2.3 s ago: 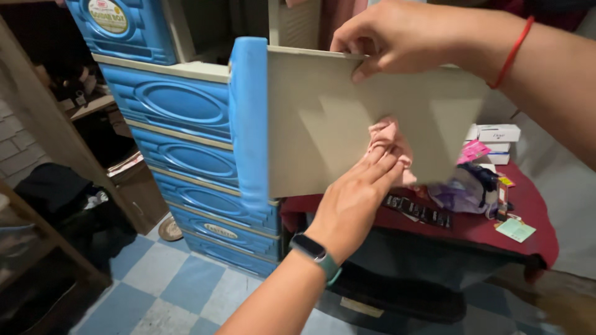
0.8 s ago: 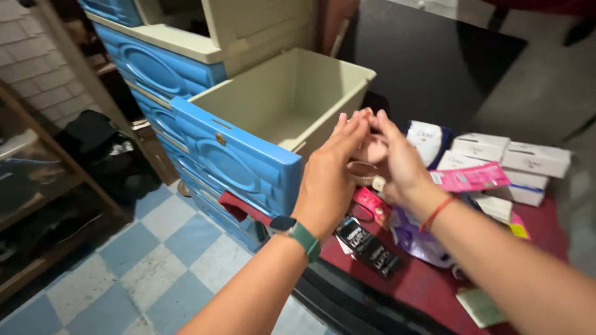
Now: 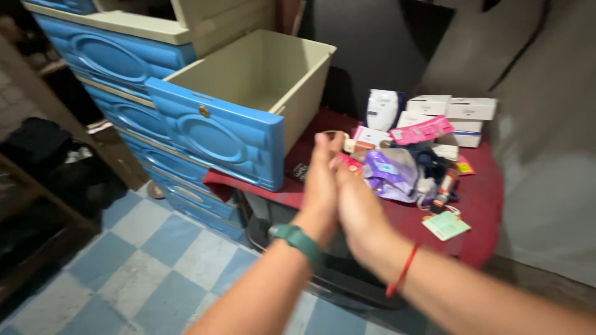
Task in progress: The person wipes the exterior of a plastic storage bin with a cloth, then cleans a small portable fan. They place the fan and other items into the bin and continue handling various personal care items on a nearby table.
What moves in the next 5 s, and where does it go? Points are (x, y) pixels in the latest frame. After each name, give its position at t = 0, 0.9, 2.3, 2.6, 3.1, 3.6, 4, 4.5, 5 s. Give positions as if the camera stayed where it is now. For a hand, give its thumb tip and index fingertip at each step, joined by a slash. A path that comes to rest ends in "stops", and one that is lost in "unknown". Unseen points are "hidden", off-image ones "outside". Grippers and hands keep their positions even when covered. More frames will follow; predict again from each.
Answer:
pink cloth: hidden (431, 188) (407, 89) (398, 83) (421, 66) (424, 60) (430, 48) (415, 70) (411, 81)
small cream and pink handheld fan: (343, 141) (360, 140) (393, 120) (382, 115) (402, 112) (417, 122) (416, 110) (380, 85) (377, 82)
left hand: (325, 137)/(350, 138) (396, 146)/(388, 150) (405, 132)/(392, 122) (400, 121)/(388, 117) (420, 117)/(410, 120) (442, 111)/(438, 121) (413, 80)/(440, 104) (377, 76)/(404, 74) (379, 78)/(405, 76)
right hand: (344, 166)/(326, 176) (437, 169)/(424, 163) (402, 94)/(390, 94) (397, 95)/(395, 93) (439, 32)/(420, 61) (418, 54)/(414, 68) (435, 33)/(420, 46) (418, 83)/(410, 74) (408, 98)/(406, 76)

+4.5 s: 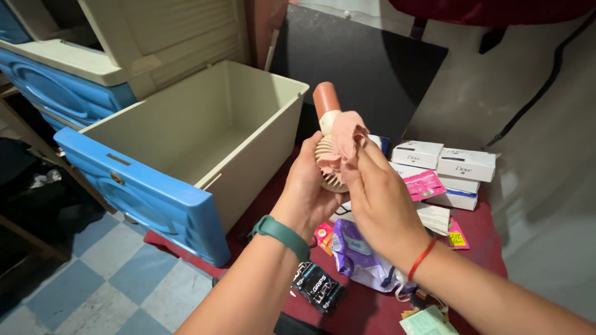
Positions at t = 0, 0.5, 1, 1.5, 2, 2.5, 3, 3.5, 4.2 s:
pink cloth: (345, 140) (339, 154) (361, 136) (377, 126) (344, 132) (329, 142) (365, 94) (337, 105) (340, 97)
small cream and pink handheld fan: (331, 135) (326, 131) (334, 131) (377, 166) (340, 168) (344, 178) (351, 155) (334, 148) (333, 148)
left hand: (320, 130)/(352, 128) (320, 133)/(352, 131) (329, 124)/(367, 127) (343, 180)/(353, 186) (361, 177)/(349, 150) (363, 195)/(353, 176) (360, 193)/(346, 152) (350, 167)/(340, 134) (351, 174)/(336, 128)
right hand: (346, 159)/(342, 142) (333, 178)/(336, 145) (341, 162)/(372, 125) (383, 140)/(364, 141) (355, 159)/(338, 134) (329, 153)/(322, 155) (369, 72)/(358, 107) (355, 116)/(345, 107) (360, 117)/(347, 104)

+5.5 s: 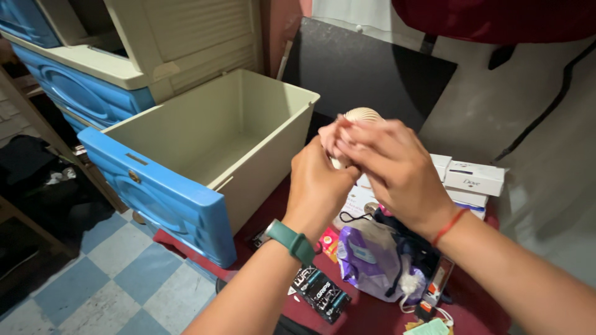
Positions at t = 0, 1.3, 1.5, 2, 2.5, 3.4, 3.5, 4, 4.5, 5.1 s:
pink cloth: (335, 138) (397, 113) (393, 118) (382, 97) (386, 92) (354, 153) (371, 120) (297, 168) (370, 140) (366, 104)
small cream and pink handheld fan: (354, 135) (358, 127) (354, 126) (356, 140) (343, 146) (308, 155) (311, 154) (298, 131) (327, 145) (329, 158)
left hand: (360, 166)/(344, 140) (327, 129)/(355, 131) (326, 126)/(359, 132) (343, 118)/(362, 135) (318, 129)/(359, 127) (272, 116)/(320, 91) (276, 118)/(317, 96) (269, 108)/(310, 94) (289, 94)/(327, 91) (288, 116)/(332, 111)
right hand: (358, 163)/(348, 149) (395, 64)/(375, 78) (385, 59)/(357, 74) (366, 95)/(362, 95) (390, 63)/(378, 52) (371, 166)/(357, 149) (394, 140)/(375, 115) (319, 192)/(301, 186) (340, 122)/(339, 113) (384, 62)/(368, 63)

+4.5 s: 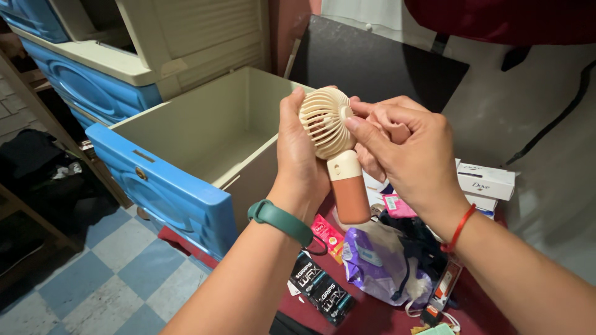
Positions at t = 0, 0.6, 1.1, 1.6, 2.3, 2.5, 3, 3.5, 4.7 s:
pink cloth: (380, 140) (375, 103) (335, 124) (354, 182) (364, 105) (350, 106) (340, 130) (358, 123) (367, 147)
small cream and pink handheld fan: (335, 144) (337, 157) (306, 128) (325, 115) (346, 142) (342, 140) (342, 136) (329, 106) (324, 125)
left hand: (297, 92)/(336, 89) (296, 114)/(341, 109) (274, 88)/(317, 95) (305, 77)/(323, 79) (309, 103)/(343, 102) (298, 95)/(339, 92) (291, 100)/(335, 102) (323, 97)/(313, 88) (331, 114)/(336, 109)
right hand: (350, 121)/(348, 112) (395, 60)/(379, 61) (321, 162)/(341, 152) (351, 121)/(345, 171) (354, 114)/(353, 97) (351, 126)/(342, 100) (348, 165)/(329, 145) (347, 144)/(368, 127) (355, 139)/(359, 179)

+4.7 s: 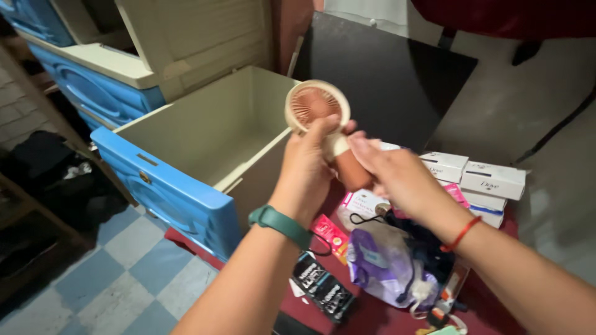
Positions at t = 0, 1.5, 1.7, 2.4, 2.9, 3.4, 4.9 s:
pink cloth: (371, 149) (396, 108) (412, 103) (380, 168) (358, 104) (225, 141) (227, 121)
small cream and pink handheld fan: (326, 126) (384, 157) (384, 151) (339, 133) (328, 65) (202, 141) hidden
left hand: (333, 115)/(338, 109) (350, 111)/(403, 145) (357, 115)/(395, 144) (309, 112)/(333, 108) (272, 115)/(270, 139) (292, 160)/(233, 92) (290, 153)/(264, 96)
right hand: (359, 140)/(363, 182) (378, 118)/(382, 107) (393, 99)/(396, 104) (351, 115)/(340, 133) (341, 43)/(336, 85) (217, 120)/(226, 126) (244, 112)/(236, 119)

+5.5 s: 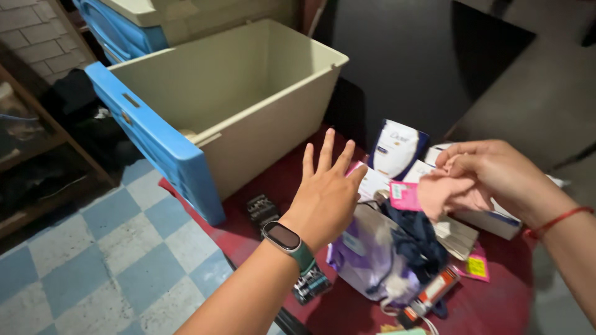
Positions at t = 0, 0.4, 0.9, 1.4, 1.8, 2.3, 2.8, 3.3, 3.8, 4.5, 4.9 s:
pink cloth: (452, 194) (496, 330) outside stops
translucent white drawstring pouch: (386, 251) (386, 251) (386, 251) (388, 241) (399, 190) (366, 230) (379, 230) stops
purple plastic packet: (359, 256) (359, 256) (359, 256) (359, 256) (359, 256) (355, 271) (348, 260) (333, 289) (319, 268) (331, 301) (339, 301)
left hand: (351, 197)/(364, 165) (415, 250)/(409, 219) (392, 215)/(397, 195) (355, 186)/(368, 155) (369, 255)/(373, 224) (327, 218)/(337, 213) (298, 210)/(305, 208) (362, 229)/(345, 213) (333, 232)/(317, 224) (307, 239)/(300, 231) (320, 249)/(335, 215)
right hand: (453, 170)/(439, 169) (461, 286)/(449, 278) (429, 269)/(431, 256) (393, 236)/(393, 234) (441, 152)/(432, 157) (386, 262)/(370, 230) (382, 276)/(362, 234) (352, 226)/(343, 207) (345, 212)/(337, 213) (377, 247)/(377, 247) (395, 245)/(396, 246)

